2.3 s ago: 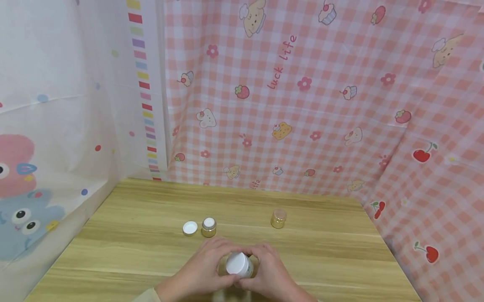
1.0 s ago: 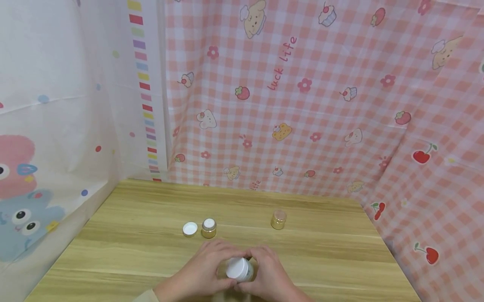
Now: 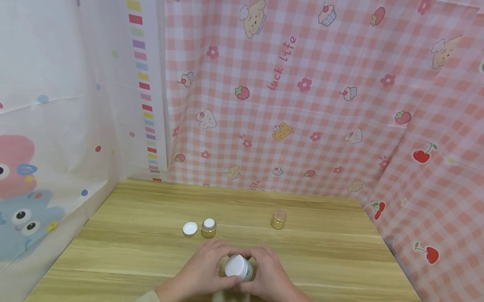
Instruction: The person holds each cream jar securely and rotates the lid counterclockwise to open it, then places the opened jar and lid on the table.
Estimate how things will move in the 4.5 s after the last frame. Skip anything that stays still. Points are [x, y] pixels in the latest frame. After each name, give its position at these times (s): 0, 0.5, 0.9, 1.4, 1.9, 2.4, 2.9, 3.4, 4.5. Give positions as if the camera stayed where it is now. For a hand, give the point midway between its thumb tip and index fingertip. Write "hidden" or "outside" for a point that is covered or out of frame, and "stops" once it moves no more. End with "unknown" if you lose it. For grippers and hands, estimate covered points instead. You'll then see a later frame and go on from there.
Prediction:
white jar lid: [236, 267] [238, 270] [238, 270] [238, 269] [237, 268] [239, 270] [237, 271] [235, 267] [227, 262]
left hand: [240, 262] [241, 266] [242, 265] [241, 264] [242, 262] [244, 267] [242, 266] [239, 262] [230, 256]

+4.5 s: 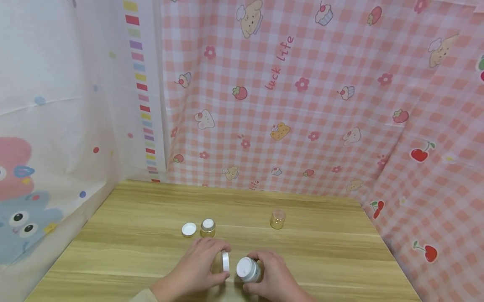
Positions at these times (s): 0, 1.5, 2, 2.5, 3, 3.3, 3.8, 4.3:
pale cream jar body: [249, 270] [256, 232] stops
white jar lid: [225, 263] [239, 236] stops
left hand: [229, 256] [239, 232] [237, 231] [237, 229] [244, 239] [254, 255] [273, 262] [272, 265]
right hand: [243, 267] [252, 231] [252, 231] [251, 231] [269, 238] [282, 235] [278, 221] [272, 218]

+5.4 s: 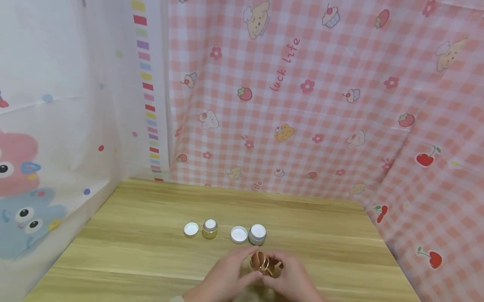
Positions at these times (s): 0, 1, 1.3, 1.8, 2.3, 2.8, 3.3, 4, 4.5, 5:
gold jar with rose-gold lid: [265, 264] [244, 264] [244, 261] stops
left hand: [259, 255] [244, 263] [245, 259] [245, 253] [244, 247] [243, 252] stops
right hand: [257, 263] [237, 263] [239, 258] [238, 255] [240, 257] stops

